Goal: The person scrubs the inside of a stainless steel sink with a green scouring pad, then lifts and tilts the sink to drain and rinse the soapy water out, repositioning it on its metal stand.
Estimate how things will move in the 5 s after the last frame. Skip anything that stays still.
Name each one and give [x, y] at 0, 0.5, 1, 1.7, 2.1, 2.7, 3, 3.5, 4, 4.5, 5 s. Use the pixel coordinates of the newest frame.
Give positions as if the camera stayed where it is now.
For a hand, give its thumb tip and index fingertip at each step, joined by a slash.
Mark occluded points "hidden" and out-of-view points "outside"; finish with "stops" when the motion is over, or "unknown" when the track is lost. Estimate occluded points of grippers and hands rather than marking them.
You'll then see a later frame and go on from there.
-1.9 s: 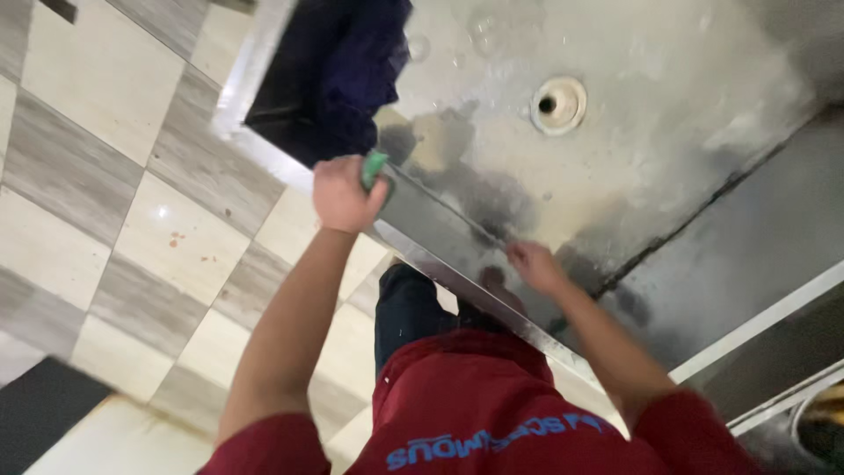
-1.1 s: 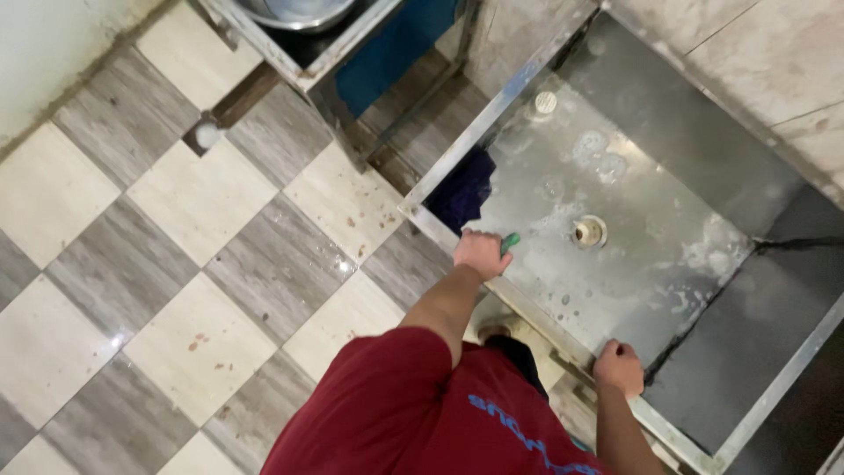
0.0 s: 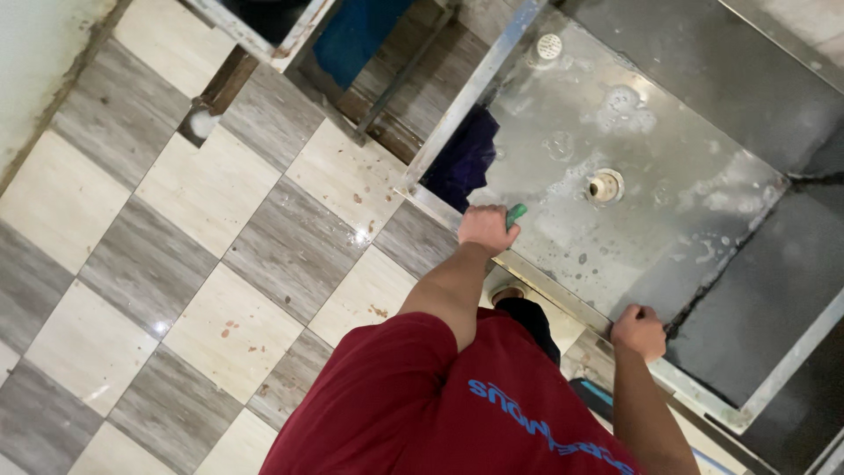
green scouring pad: [516, 214] [517, 215] [519, 202] [511, 213] [486, 220] [473, 209] [469, 202] [468, 199] stops
left hand: [515, 224]/[501, 221] [518, 228]/[503, 222] [518, 221]/[502, 218] [512, 224]/[497, 218] [490, 231]/[472, 225] [479, 213]/[463, 208] [474, 210]/[459, 203] [475, 205]/[459, 201] stops

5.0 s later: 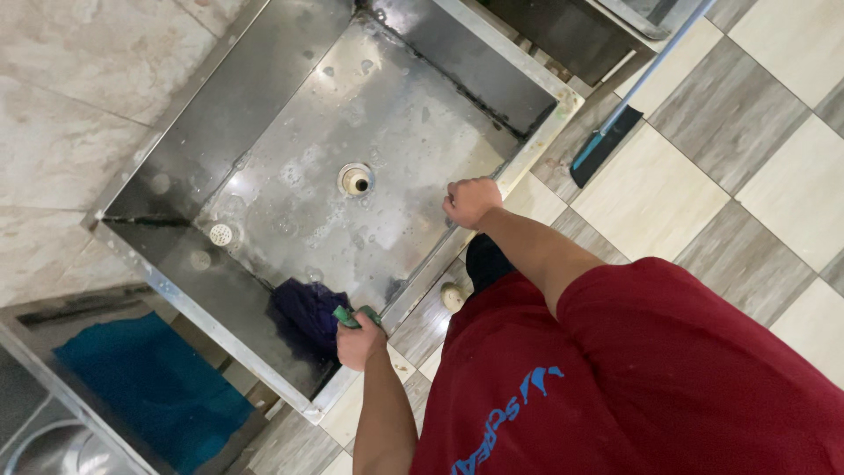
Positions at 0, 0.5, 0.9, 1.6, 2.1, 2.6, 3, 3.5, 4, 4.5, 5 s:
green scouring pad: [350, 317] [354, 302] [349, 280] [337, 272] [337, 274] [347, 280] [354, 285] [362, 290] [364, 294] stops
left hand: [356, 312]/[351, 324] [364, 298]/[358, 307] [360, 281]/[361, 292] [347, 283]/[333, 277] [346, 279]/[345, 283] [344, 277]/[355, 279] [348, 282]/[354, 286] [359, 287]/[367, 297] [361, 288]/[357, 297] stops
right hand: [448, 200]/[456, 202] [452, 186]/[459, 182] [451, 162]/[457, 157] [441, 154]/[450, 154] [420, 149]/[425, 151] [434, 160]/[445, 152] [453, 162]/[458, 156] [462, 168]/[469, 164] [467, 168]/[473, 166] stops

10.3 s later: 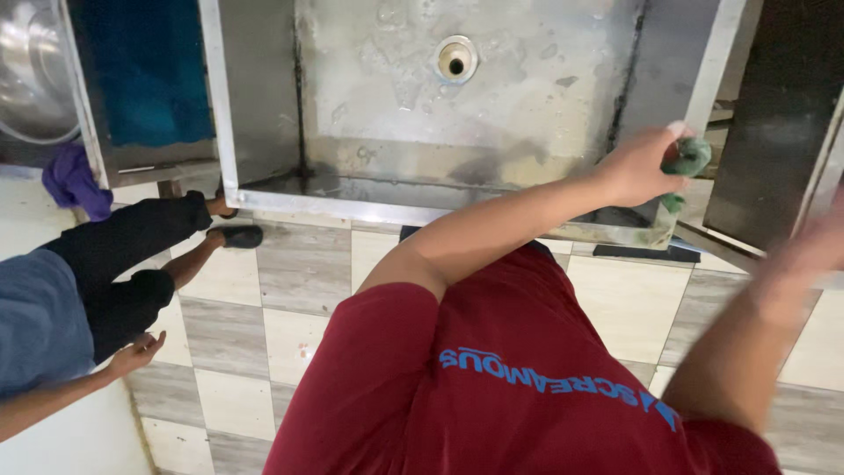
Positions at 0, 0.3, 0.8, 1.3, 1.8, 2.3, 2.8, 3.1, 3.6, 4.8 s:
green scouring pad: [687, 161] hidden hidden hidden hidden outside hidden hidden hidden hidden
round white drain strainer: hidden hidden hidden outside [531, 164] [671, 192] outside stops
stainless steel sink: [462, 86] [462, 86] [462, 86] [462, 86] [462, 86] [462, 86] [474, 49] [485, 47] [474, 79] [453, 78]
left hand: [695, 184]/[704, 134] [571, 139]/[577, 110] unknown
right hand: [770, 182]/[812, 162] [790, 198]/[812, 187] [541, 235]/[560, 222] [554, 241]/[559, 236] [544, 201]/[577, 180] [799, 152]/[795, 154] [667, 108]/[676, 103] [711, 109]/[719, 103] [715, 122]/[724, 105] [713, 171]/[720, 162]

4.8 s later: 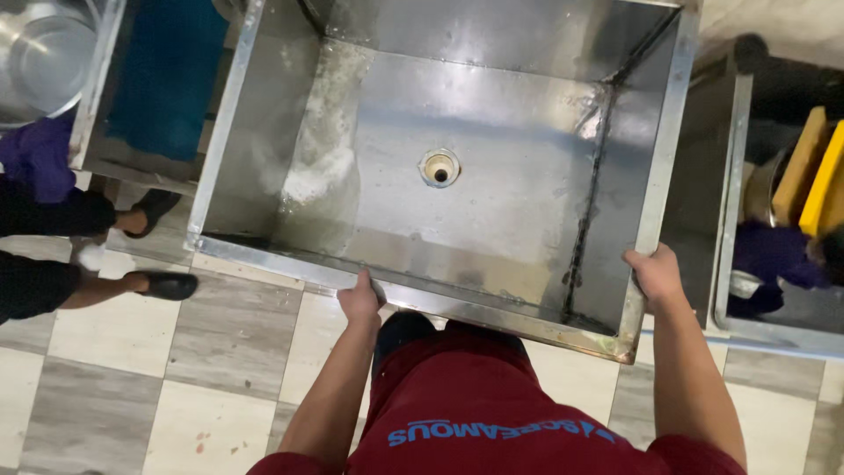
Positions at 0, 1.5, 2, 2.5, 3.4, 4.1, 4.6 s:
stainless steel sink: [448, 158] [368, 200] [335, 192] [351, 159] [374, 182] [380, 198] [367, 232]
left hand: [364, 269]/[362, 281] [392, 284]/[375, 249] [376, 250]/[375, 211] [332, 251]/[338, 224] [344, 246]/[345, 231] [347, 257]/[325, 253] [317, 258]/[286, 249]
right hand: [627, 253]/[630, 248] [472, 195]/[478, 169] [337, 177]/[353, 167] [301, 203]/[317, 192] [485, 270]/[501, 266] [492, 261]/[501, 262] [469, 259]/[477, 265]

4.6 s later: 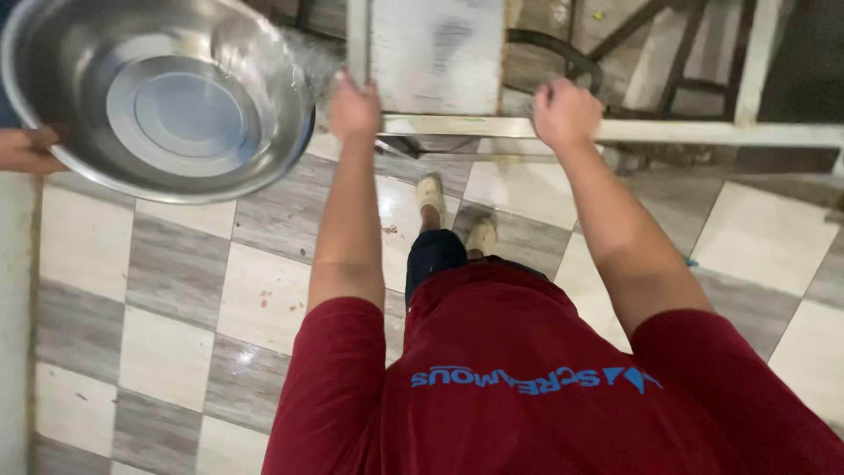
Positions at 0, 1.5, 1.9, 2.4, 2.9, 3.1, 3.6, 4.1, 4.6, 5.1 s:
stainless steel sink: [429, 59] [422, 64] [422, 65] [440, 82] [468, 65] [472, 51] [462, 71] [449, 71] [451, 74] [493, 54]
left hand: [374, 78]/[342, 68] [424, 117]/[398, 93] [429, 115]/[398, 87] [447, 120]/[415, 90] [407, 202]/[395, 176] [361, 279]/[352, 274] [360, 304]/[359, 310] [338, 290]/[339, 296] [329, 287]/[331, 288] [330, 286]/[327, 288]
right hand: [544, 87]/[551, 98] [537, 83]/[539, 86] [536, 83]/[540, 86] [538, 96]/[556, 116] [590, 89]/[599, 95] [556, 96]/[579, 87] [495, 117]/[528, 73] [497, 117]/[504, 72] [483, 116]/[486, 75] [482, 122]/[484, 77]

